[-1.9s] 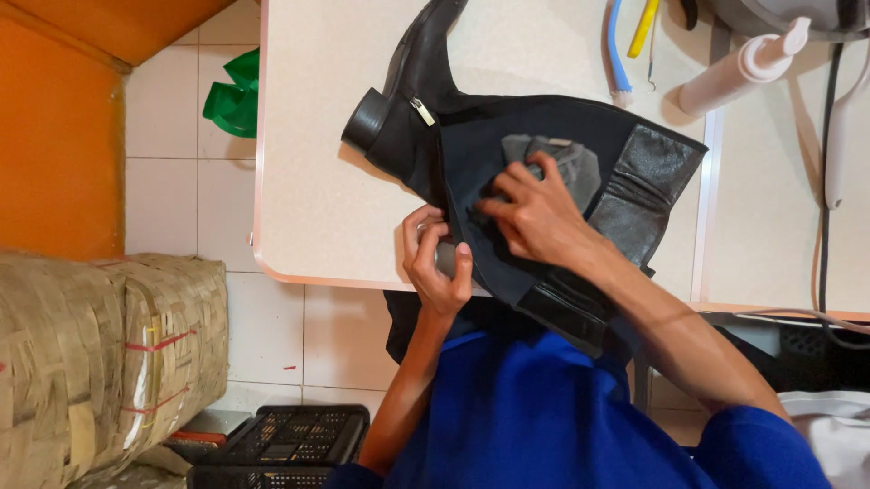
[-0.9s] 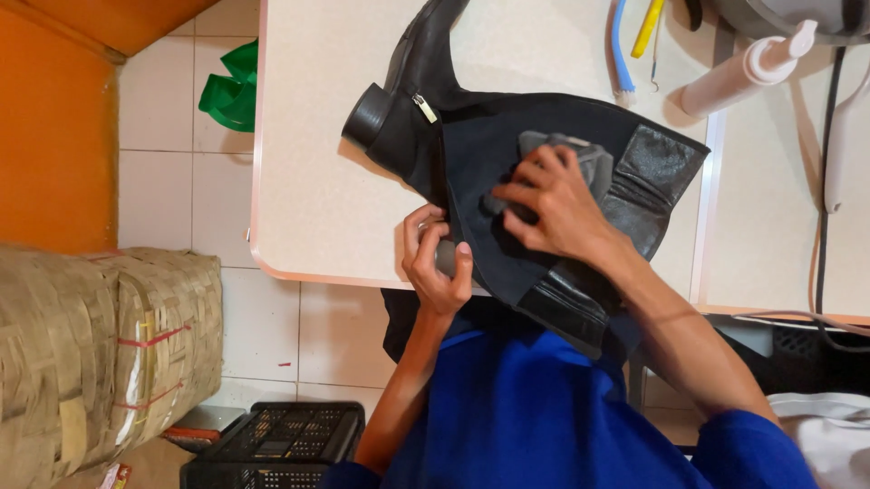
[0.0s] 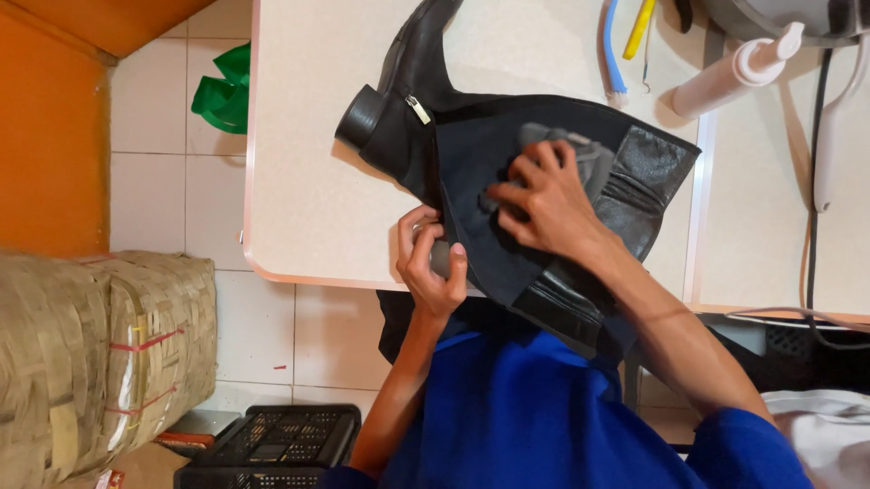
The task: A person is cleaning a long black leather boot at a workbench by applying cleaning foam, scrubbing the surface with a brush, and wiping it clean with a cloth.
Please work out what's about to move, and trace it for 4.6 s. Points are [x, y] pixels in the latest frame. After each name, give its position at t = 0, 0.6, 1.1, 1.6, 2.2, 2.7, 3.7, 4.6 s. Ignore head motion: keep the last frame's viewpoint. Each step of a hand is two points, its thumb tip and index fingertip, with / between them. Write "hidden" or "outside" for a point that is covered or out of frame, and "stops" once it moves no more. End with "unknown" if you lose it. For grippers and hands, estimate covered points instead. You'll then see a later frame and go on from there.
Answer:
dark grey cloth: [574, 159] [582, 160] [580, 168] [558, 174] [581, 176] [565, 186] [570, 182] [549, 179]
right hand: [499, 209]/[495, 197] [499, 206]/[494, 192] [496, 205]/[493, 192] [485, 214]/[488, 202] [497, 210]/[497, 200] [500, 227]/[495, 216] [497, 231]/[491, 217] [489, 221]/[485, 211]

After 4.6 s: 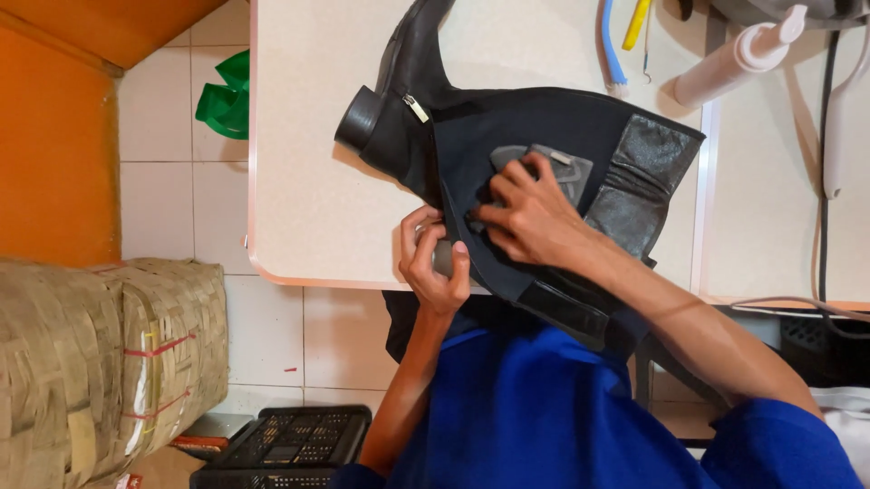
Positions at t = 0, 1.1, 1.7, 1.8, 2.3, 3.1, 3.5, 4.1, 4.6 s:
long black leather boot: [489, 166] [487, 165] [488, 164] [489, 165] [489, 164] [512, 169] [520, 171] [535, 171] [513, 170]
dark grey cloth: [551, 174] [563, 170] [577, 157] [556, 173] [577, 157] [663, 185] [768, 215] [737, 212] [737, 212]
left hand: [458, 242]/[455, 240] [460, 242]/[455, 242] [460, 241]/[456, 240] [460, 241]/[456, 240] [456, 242]/[452, 242] [450, 243]/[447, 222] [529, 221]/[499, 195] [504, 194]/[490, 200] [452, 216]/[392, 167]
right hand: [491, 218]/[487, 209] [501, 220]/[503, 214] [492, 202]/[498, 193] [486, 216]/[490, 207] [488, 205]/[485, 193] [666, 174]/[675, 150] [803, 192]/[817, 165] [634, 355]/[661, 384] [652, 288]/[667, 287]

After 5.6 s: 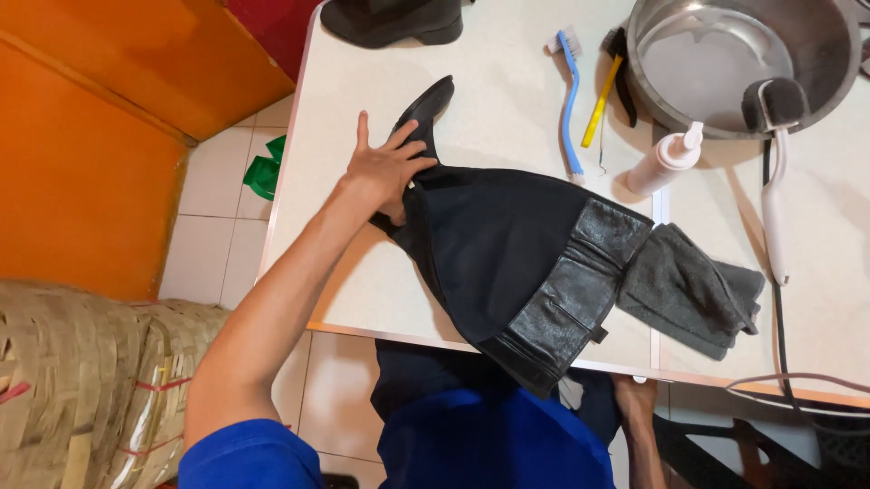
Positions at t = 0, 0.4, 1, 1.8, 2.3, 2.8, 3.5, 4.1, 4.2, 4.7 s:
long black leather boot: [489, 234] [476, 225] [473, 219] [453, 232] [448, 238] [449, 238] [445, 231] [452, 229] stops
white foam pump bottle: [663, 163] [663, 163] [663, 163] [501, 211] [431, 212] [440, 206] [564, 162] [691, 169] stops
left hand: [409, 215]/[434, 162] [425, 169]/[414, 170] [419, 152]/[414, 169] [397, 209]/[382, 213] [383, 209]/[384, 222] stops
right hand: [611, 363]/[630, 356] [626, 397]/[631, 392] [658, 174]/[736, 144] [474, 226]/[479, 166] [421, 232]/[407, 191] [432, 221]/[422, 182] [533, 164]/[574, 107] [787, 175]/[844, 174] [799, 199]/[848, 174] [805, 193]/[806, 178]

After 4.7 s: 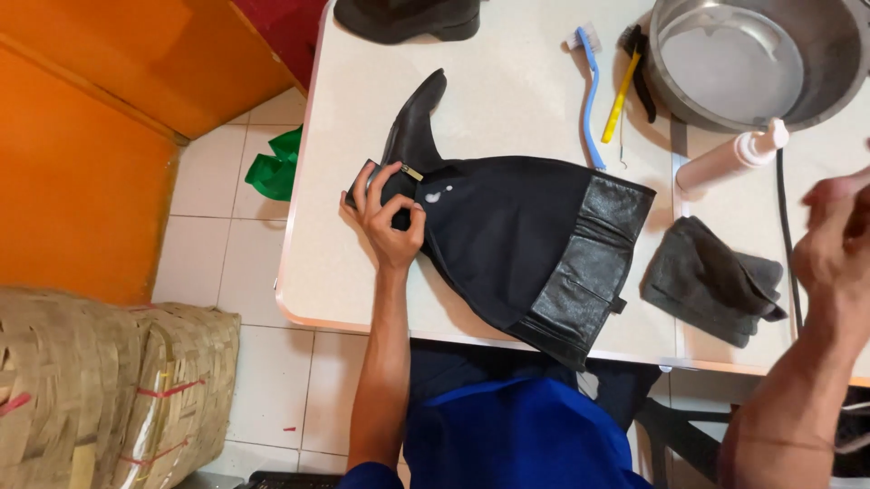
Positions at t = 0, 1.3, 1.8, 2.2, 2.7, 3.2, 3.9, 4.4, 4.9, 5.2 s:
long black leather boot: [487, 221] [488, 224] [484, 224] [482, 218] [454, 231] [456, 209] [478, 200] [484, 203] [476, 213] [475, 217]
white long-handled brush: hidden [481, 209] [467, 203] [463, 188] [464, 230] [464, 226] hidden hidden hidden [527, 190]
left hand: [415, 206]/[416, 218] [414, 202]/[417, 217] [395, 173]/[368, 157] [359, 159]/[356, 144] [332, 163]/[351, 161] [342, 158]/[365, 157] [378, 159]/[338, 149] [421, 182]/[434, 174] [400, 190]/[414, 194] [403, 200]/[411, 198]
right hand: [837, 181]/[836, 166] [490, 215]/[490, 222] [480, 214]/[467, 196] [476, 209]/[466, 190] [472, 244]/[473, 237] [479, 243]/[475, 230] unknown

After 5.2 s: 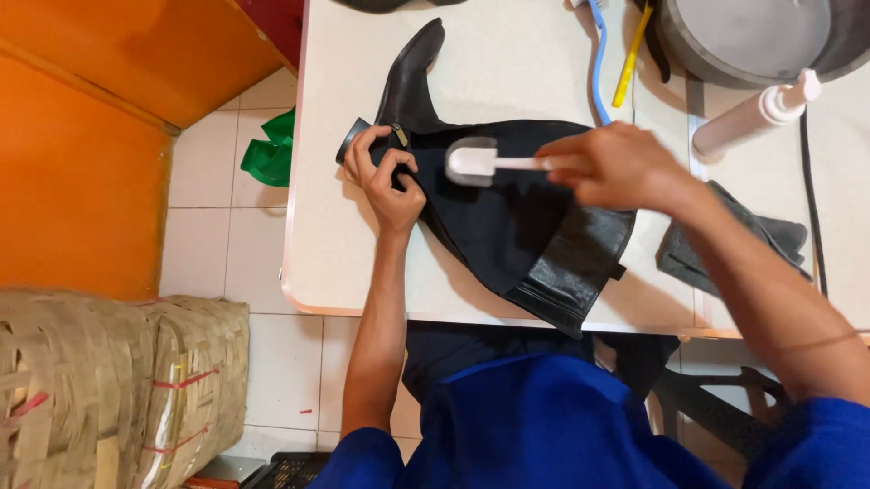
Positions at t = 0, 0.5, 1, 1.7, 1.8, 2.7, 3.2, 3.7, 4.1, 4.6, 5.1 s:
white long-handled brush: [533, 163] [484, 164] [488, 192] [482, 171] [496, 165] [479, 163] [478, 164] [518, 177] [468, 175] [465, 171] [459, 208]
left hand: [402, 181]/[410, 178] [404, 181]/[406, 179] [405, 178]/[408, 177] [399, 172]/[405, 171] [395, 172]/[401, 173] [402, 175]/[407, 173] [409, 174]/[414, 174] [404, 169]/[410, 172] [409, 169]/[415, 173] [403, 135]/[352, 124] [364, 141]/[327, 145]
right hand: [559, 181]/[541, 152] [489, 189]/[488, 158] [517, 216]/[488, 197] [507, 193]/[477, 176] [521, 183]/[495, 173] [503, 180]/[472, 169] [498, 182]/[469, 170] [538, 203]/[526, 180] [474, 181]/[466, 172] [474, 193]/[464, 171] [461, 215]/[443, 199]

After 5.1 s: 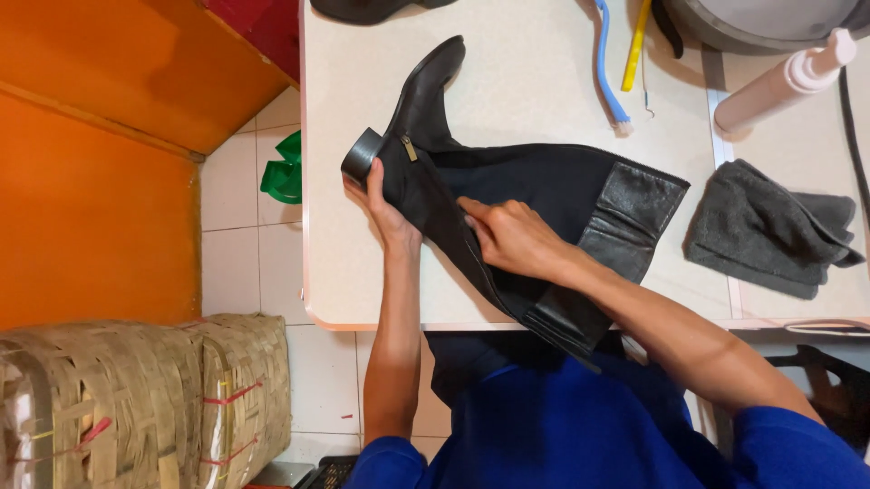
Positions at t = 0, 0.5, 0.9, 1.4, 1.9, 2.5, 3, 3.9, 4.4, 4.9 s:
long black leather boot: [489, 211] [491, 222] [492, 223] [497, 226] [496, 230] [492, 225] [484, 220] [490, 215] stops
white long-handled brush: [469, 217] [474, 190] [512, 198] [496, 184] [489, 177] [502, 204] [488, 217] [534, 213] [511, 195] [503, 197]
left hand: [369, 159]/[335, 165] [379, 163]/[356, 157] [377, 166]/[346, 159] [388, 164]/[360, 155] [383, 168]/[362, 157] [378, 167]/[349, 162] [367, 168]/[374, 162] [377, 153]/[375, 151] [380, 150]/[370, 151] [381, 152]/[377, 150]
right hand: [471, 225]/[452, 210] [475, 204]/[460, 193] [526, 205]/[512, 199] [524, 190]/[504, 185] [503, 186]/[481, 178] [511, 215]/[497, 204] [506, 233]/[480, 215] [555, 224]/[541, 223] [523, 200]/[511, 197] [514, 205]/[503, 197]

